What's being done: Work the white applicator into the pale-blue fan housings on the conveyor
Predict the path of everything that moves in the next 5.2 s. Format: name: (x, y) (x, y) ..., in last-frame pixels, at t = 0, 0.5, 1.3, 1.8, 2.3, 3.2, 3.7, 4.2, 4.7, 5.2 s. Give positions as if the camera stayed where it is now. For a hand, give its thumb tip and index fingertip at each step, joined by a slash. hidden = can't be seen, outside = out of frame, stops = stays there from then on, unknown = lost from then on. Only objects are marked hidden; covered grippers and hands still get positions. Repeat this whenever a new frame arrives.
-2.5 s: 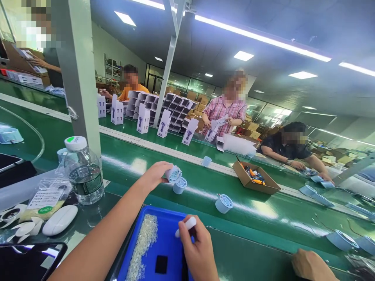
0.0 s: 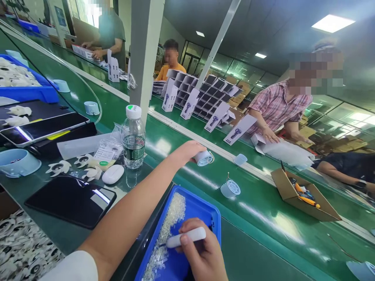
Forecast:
white applicator: (186, 237) (208, 226) (222, 224) (241, 209) (243, 210) (234, 209) (236, 207) (237, 209) (237, 211) (212, 224)
pale-blue fan housing: (203, 157) (209, 159) (222, 160) (265, 180) (277, 185) (312, 196) (290, 190) (329, 196) (300, 166) (221, 176)
left hand: (208, 150)/(204, 150) (208, 150)/(204, 150) (216, 154)/(209, 155) (235, 168)/(221, 167) (238, 172)/(225, 170) (245, 164)/(229, 176) (251, 168)/(237, 178) (266, 181)/(251, 178) (235, 174)/(229, 163) (205, 181)/(212, 170)
right hand: (184, 232)/(182, 235) (204, 212)/(211, 230) (218, 217)/(220, 221) (247, 212)/(240, 204) (247, 214)/(240, 202) (238, 212)/(222, 213) (241, 211)/(226, 213) unknown

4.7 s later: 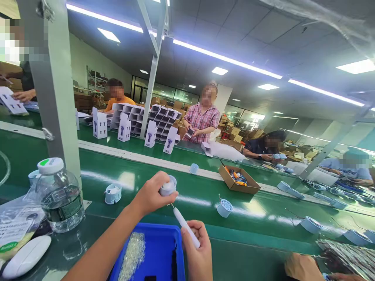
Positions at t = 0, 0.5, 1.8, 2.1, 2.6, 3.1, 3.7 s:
white applicator: (186, 226) (166, 255) (183, 237) (181, 239) (181, 239) (173, 250) (189, 230)
pale-blue fan housing: (168, 186) (159, 202) (160, 211) stops
pale-blue fan housing: (113, 194) (113, 194) (147, 184) (148, 185) (146, 186) (150, 190) (166, 198)
left hand: (175, 193)/(170, 185) (162, 209)/(168, 194) (157, 182)/(147, 174) (158, 179)/(148, 178) (157, 177)/(149, 178) (161, 179)/(159, 181) (175, 187)/(170, 192)
right hand: (185, 225)/(185, 228) (161, 249)/(164, 260) (176, 231)/(180, 245) (175, 232)/(179, 245) (175, 233)/(179, 245) (166, 244)/(171, 257) (188, 228)/(186, 223)

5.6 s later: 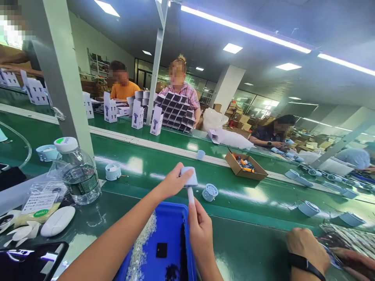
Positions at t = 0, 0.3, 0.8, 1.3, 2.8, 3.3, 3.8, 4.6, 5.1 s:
white applicator: hidden (184, 211) (175, 231) (173, 232) (178, 236) (179, 232) (179, 238) (179, 238) (181, 234)
pale-blue fan housing: (189, 176) (167, 168) (168, 182) (210, 193) stops
pale-blue fan housing: (113, 171) (113, 171) (113, 171) (131, 165) (150, 164) (146, 160) (150, 159) (157, 160) (159, 160)
left hand: (192, 171)/(185, 175) (174, 170)/(165, 161) (172, 184)/(173, 174) (144, 172)/(137, 165) (160, 153)/(152, 157) (149, 143)/(155, 149) (158, 151)/(161, 150) stops

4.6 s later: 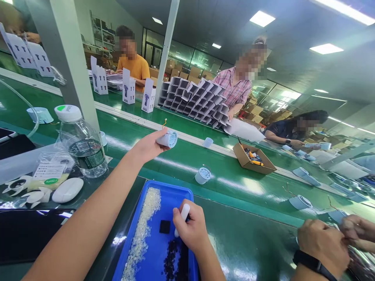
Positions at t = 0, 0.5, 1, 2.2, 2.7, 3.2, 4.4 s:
white applicator: (183, 218) (186, 215) (185, 210) (202, 189) (189, 186) (194, 184) (198, 196)
pale-blue fan housing: (168, 139) (169, 139) (167, 140) (195, 164) (197, 167) (195, 155) (211, 167)
pale-blue fan housing: (103, 139) (103, 139) (103, 139) (103, 139) (103, 139) (103, 139) (135, 145)
left hand: (167, 129)/(169, 131) (166, 128)/(169, 132) (166, 129)/(168, 132) (197, 156)/(190, 160) (195, 149)/(186, 161) (199, 151)/(190, 153) (145, 157)/(146, 151)
right hand: (177, 208)/(185, 222) (180, 204)/(186, 220) (178, 203)/(183, 218) (203, 189)/(198, 182) (190, 192)/(182, 184) (193, 191)/(190, 183) (193, 191)/(194, 201)

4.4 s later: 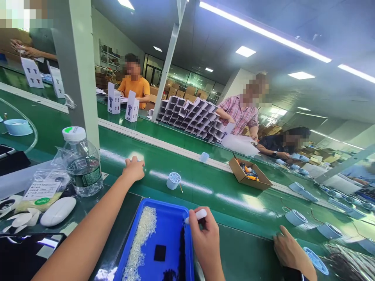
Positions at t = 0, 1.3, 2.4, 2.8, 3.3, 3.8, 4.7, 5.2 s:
white applicator: (196, 216) (168, 236) (207, 208) (205, 210) hidden hidden (179, 216) (173, 221)
pale-blue fan housing: (135, 162) (174, 165) (205, 177) (210, 180) (231, 185) (236, 178) (176, 178) (180, 184)
pale-blue fan housing: (56, 135) (56, 135) (56, 135) (56, 135) (56, 135) (56, 135) (56, 135) (122, 157)
left hand: (143, 173)/(145, 167) (174, 154)/(173, 159) (193, 168)/(184, 175) (194, 170)/(185, 177) (194, 169)/(184, 181) (203, 179)/(198, 175) (170, 178)/(176, 170) (138, 161)/(137, 159)
right hand: (191, 211)/(192, 221) (165, 233)/(168, 241) (209, 212)/(206, 203) (208, 213)/(205, 203) unknown

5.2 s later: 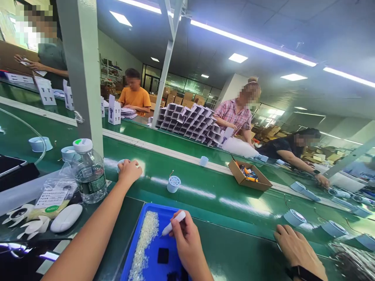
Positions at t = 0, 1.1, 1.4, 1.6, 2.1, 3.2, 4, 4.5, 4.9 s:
white applicator: (174, 223) (191, 217) (190, 218) (191, 217) (178, 227) (174, 232) (189, 217) (198, 210) (197, 211)
pale-blue fan housing: (124, 165) (141, 178) (147, 173) (147, 174) (147, 174) (150, 174) (171, 173) (192, 181) (197, 185)
left hand: (140, 168)/(139, 165) (149, 174)/(146, 175) (153, 171)/(148, 172) (154, 171)/(148, 171) (155, 171)/(149, 172) (157, 171)/(151, 172) (173, 165)/(167, 170) (188, 178)/(179, 179) (192, 180)/(182, 181)
right hand: (174, 220)/(172, 221) (188, 213)/(189, 221) (187, 214)/(188, 220) (187, 214)/(188, 219) (176, 223)/(176, 227) (170, 230)/(172, 238) (190, 220)/(189, 213) (198, 213)/(195, 205) (198, 213)/(195, 204)

